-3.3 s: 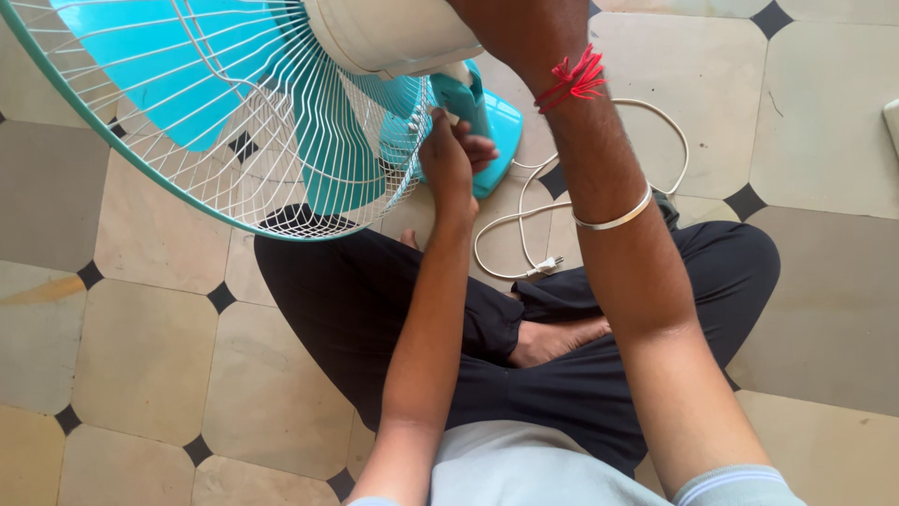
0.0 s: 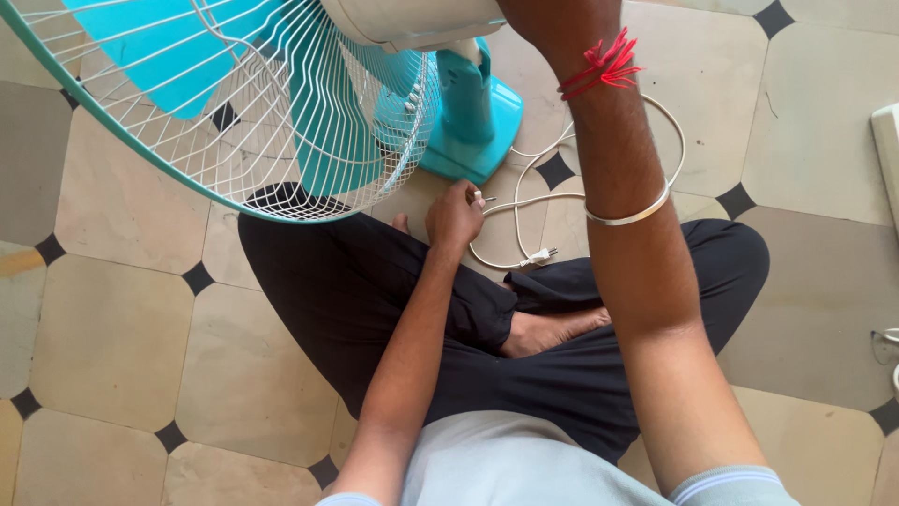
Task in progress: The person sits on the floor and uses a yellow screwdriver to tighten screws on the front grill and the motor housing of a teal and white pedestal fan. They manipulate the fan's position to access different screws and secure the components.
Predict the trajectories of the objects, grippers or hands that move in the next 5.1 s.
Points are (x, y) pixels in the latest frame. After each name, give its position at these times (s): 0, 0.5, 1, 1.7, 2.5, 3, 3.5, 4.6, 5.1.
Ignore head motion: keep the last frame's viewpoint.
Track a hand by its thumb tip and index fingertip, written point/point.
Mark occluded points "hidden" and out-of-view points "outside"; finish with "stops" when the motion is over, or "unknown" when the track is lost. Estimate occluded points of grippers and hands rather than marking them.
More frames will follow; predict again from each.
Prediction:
teal and white fan: hidden hidden (360, 63) (532, 98) (591, 97) (556, 53) (501, 31) (489, 92) (447, 44)
yellow screwdriver: hidden hidden hidden (695, 70) hidden hidden hidden (663, 9) (642, 37)
left hand: (482, 202)/(475, 197) (467, 164)/(452, 157) (370, 142)/(392, 113) (289, 79)/(302, 42) (297, 76)/(312, 38) (263, 80)/(284, 41) outside (276, 77)/(308, 53) (378, 279)/(226, 195)

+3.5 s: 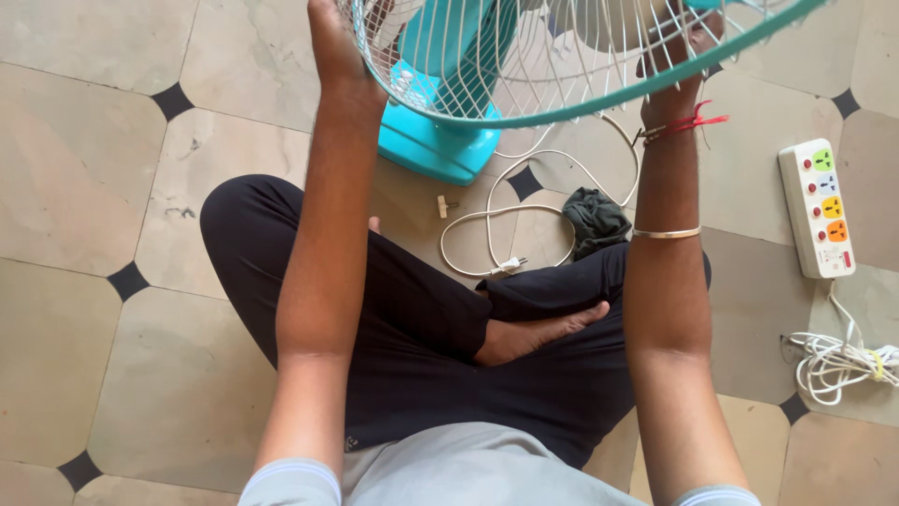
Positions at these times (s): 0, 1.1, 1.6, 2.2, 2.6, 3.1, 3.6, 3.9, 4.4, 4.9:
teal and white fan: (520, 49) (508, 100) (509, 43) (542, 34) (501, 10) (498, 8) (450, 33) (457, 36) outside outside
yellow screwdriver: hidden (655, 53) (662, 66) (640, 66) (627, 66) (624, 76) (621, 87) (612, 89) (604, 93) (577, 133)
left hand: outside (308, 51)/(341, 35) (483, 230)/(369, 127) (559, 238)/(415, 109) (458, 147)/outside (456, 85)/outside (379, 128)/(249, 104) (402, 82)/(225, 59) (495, 87)/(431, 17) (487, 101)/(476, 62)
right hand: (668, 30)/(678, 31) (625, 91)/(637, 68) (621, 56)/(662, 24) (646, 65)/(624, 27) (613, 84)/(606, 60) (584, 101)/(593, 56) (547, 122)/(606, 59) (537, 121)/(599, 62) (515, 111)/(595, 66) (473, 154)/(567, 112)

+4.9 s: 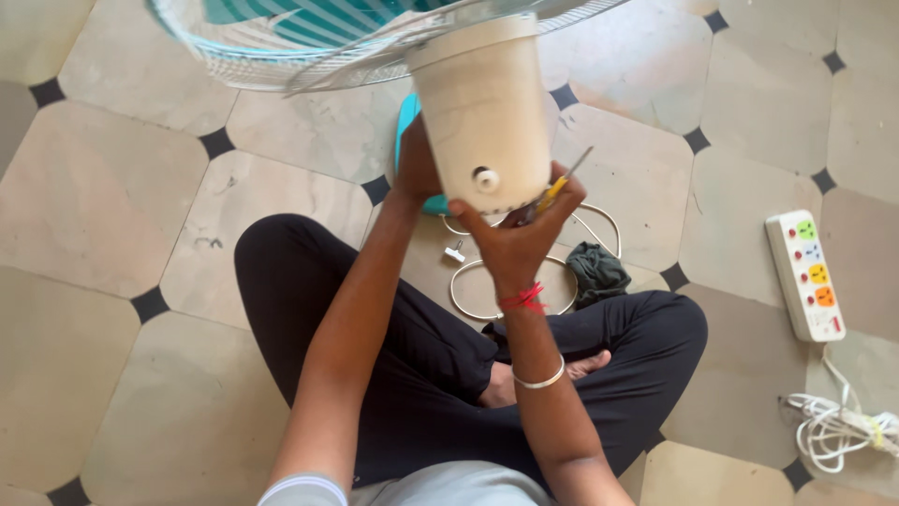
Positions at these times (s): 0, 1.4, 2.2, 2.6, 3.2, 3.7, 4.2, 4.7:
teal and white fan: (457, 63) (421, 76) (425, 67) (428, 74) (414, 83) (460, 54) (491, 57) (543, 52)
yellow screwdriver: (553, 188) (488, 131) (482, 138) (480, 140) (474, 140) (480, 143) (488, 158) (578, 96)
left hand: (479, 151)/(469, 116) (465, 235)/(367, 165) (420, 236)/(337, 121) (419, 241)/(339, 119) (415, 243)/(333, 129) (455, 185)/(394, 68) (496, 127)/(466, 6) (461, 108)/(449, 13)
right hand: (453, 206)/(546, 168) (466, 136)/(460, 115) (462, 141)/(462, 118) (459, 148)/(471, 119) (454, 146)/(464, 120) (455, 147)/(472, 119) (460, 164)/(497, 124) (512, 122)/(594, 47)

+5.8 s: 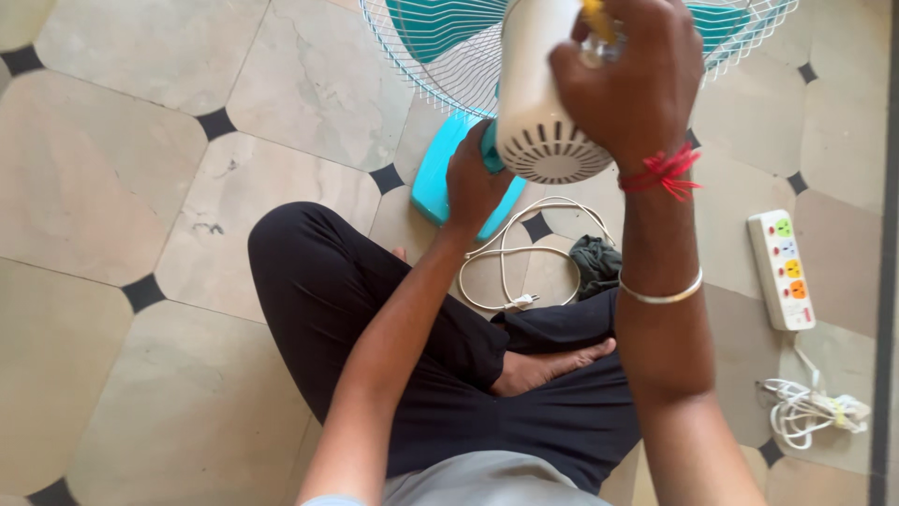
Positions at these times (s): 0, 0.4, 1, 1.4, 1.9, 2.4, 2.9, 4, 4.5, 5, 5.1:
teal and white fan: (541, 63) (519, 71) (521, 73) (512, 79) (518, 79) (523, 80) (520, 91) (540, 122) (523, 120) stops
yellow screwdriver: (596, 17) (655, 13) (605, 53) (625, 42) (696, 42) (712, 38) (719, 40) hidden hidden (587, 129) (575, 124)
white wing screw: (447, 258) (447, 258) (447, 258) (447, 258) (447, 258) (447, 258) (447, 258) hidden (497, 147) stops
left hand: (520, 162)/(491, 122) (524, 153)/(493, 122) (528, 157)/(509, 127) (536, 142)/(507, 121) (542, 140)/(508, 117) (536, 159)/(495, 124) (526, 184)/(496, 124) (454, 236)/(457, 232) (522, 154)/(517, 138) (523, 161)/(518, 147) (523, 162)/(519, 147)
right hand: (572, 49)/(593, 25) (571, 41)/(609, 15) (552, 68)/(596, 8) (574, 57)/(601, 54) (641, 53)/(664, 54) (655, 51)/(700, 41) (673, 53)/(684, 33) (737, 41)/(734, 61) (723, 81)/(742, 58) (561, 116)/(580, 112) (552, 107)/(556, 112)

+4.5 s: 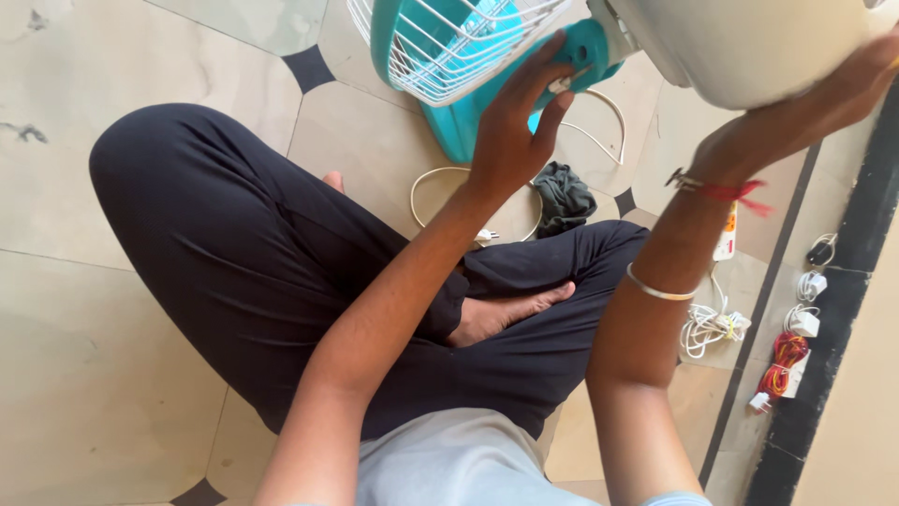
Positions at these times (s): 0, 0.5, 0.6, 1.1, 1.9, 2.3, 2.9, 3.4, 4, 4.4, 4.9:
teal and white fan: (576, 35) (574, 29) (573, 28) (590, 23) (581, 17) (566, 18) (557, 14) (551, 9) (543, 12) (541, 12) (533, 18)
yellow screwdriver: hidden (645, 68) (638, 60) (644, 71) (638, 74) (629, 69) (626, 71) (621, 72) stops
white wing screw: (560, 86) (558, 89) (559, 90) (532, 87) (558, 76) (572, 69) (580, 61) (578, 55) (579, 53) (579, 52) (568, 58)
left hand: (573, 94)/(572, 68) (567, 102)/(565, 78) (567, 103)/(567, 79) (539, 95)/(536, 71) (579, 92)/(572, 29) (544, 85)/(562, 54) (548, 78)/(569, 52) (570, 69)/(567, 61) (565, 111)/(577, 37) (569, 117)/(557, 24) (556, 110)/(537, 40)
right hand: (850, 65)/(864, 32) (621, 41)/(639, 38) (618, 25)/(615, 33) (632, 35)/(630, 27) (622, 39)/(623, 27) (614, 35)/(613, 31) (613, 35)/(609, 38) (607, 34)/(604, 50) (603, 32)/(603, 46) (601, 34)/(602, 41) (600, 38)/(599, 48)

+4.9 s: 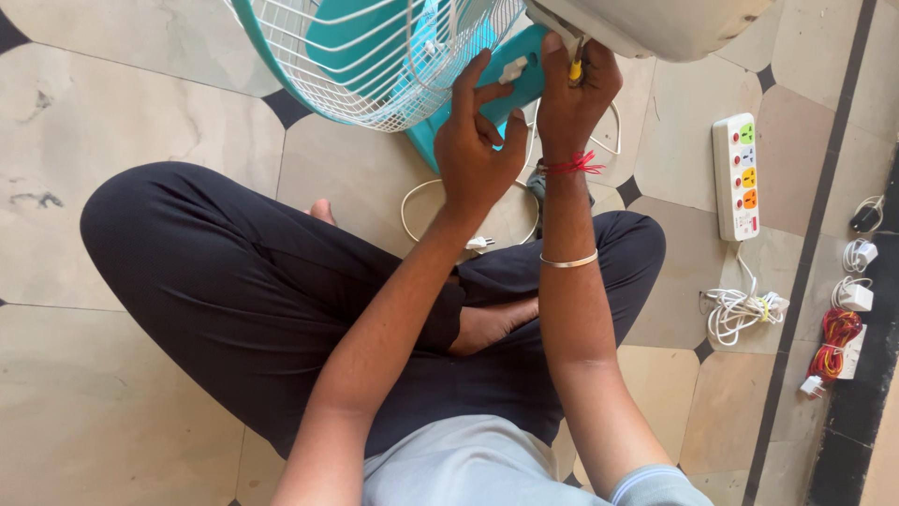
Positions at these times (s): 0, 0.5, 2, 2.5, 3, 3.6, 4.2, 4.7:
teal and white fan: (485, 31) (482, 31) (489, 24) (486, 27) (475, 26) (509, 1) outside outside
yellow screwdriver: (576, 69) (575, 70) (694, 147) hidden hidden (830, 25) (831, 73) (805, 90)
white wing screw: (513, 69) hidden (517, 81) (513, 86) (509, 93) hidden hidden (507, 111)
left hand: (519, 118)/(483, 55) (538, 121)/(501, 39) (527, 104)/(508, 77) (541, 106)/(505, 70) (540, 106)/(503, 61) (517, 105)/(500, 134) (539, 117)/(508, 119) (509, 87)/(491, 117)
right hand: (555, 39)/(558, 48) (555, 38)/(557, 43) (683, 92)/(680, 75) unknown

